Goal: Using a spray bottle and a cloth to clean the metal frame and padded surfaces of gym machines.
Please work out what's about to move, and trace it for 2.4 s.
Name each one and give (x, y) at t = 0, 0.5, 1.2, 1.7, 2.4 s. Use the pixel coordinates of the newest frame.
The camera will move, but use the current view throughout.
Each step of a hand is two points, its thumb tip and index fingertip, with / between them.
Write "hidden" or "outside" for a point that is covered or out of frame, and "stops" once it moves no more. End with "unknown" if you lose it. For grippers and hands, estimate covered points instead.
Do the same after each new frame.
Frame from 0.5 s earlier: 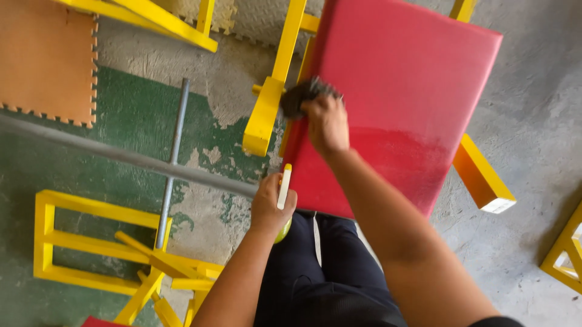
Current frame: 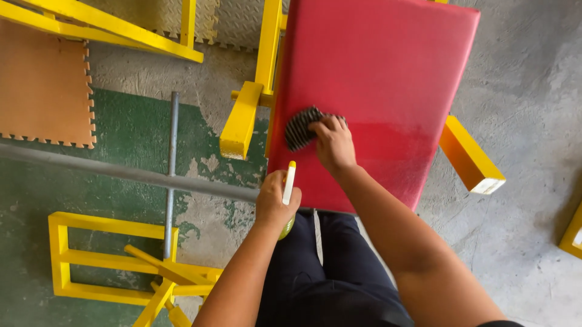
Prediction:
dark striped cloth: (307, 127) (404, 150) (454, 116) (459, 88) (433, 109)
yellow spray bottle with white trigger head: (287, 203) (314, 199) (350, 192) (361, 184) (356, 191)
left hand: (294, 188)/(287, 176) (318, 186)/(312, 174) (357, 181)/(350, 166) (379, 178)/(372, 162) (364, 169)/(354, 158)
right hand: (321, 139)/(312, 131) (400, 165)/(401, 156) (444, 138)/(450, 128) (459, 111)/(461, 97) (440, 125)/(439, 114)

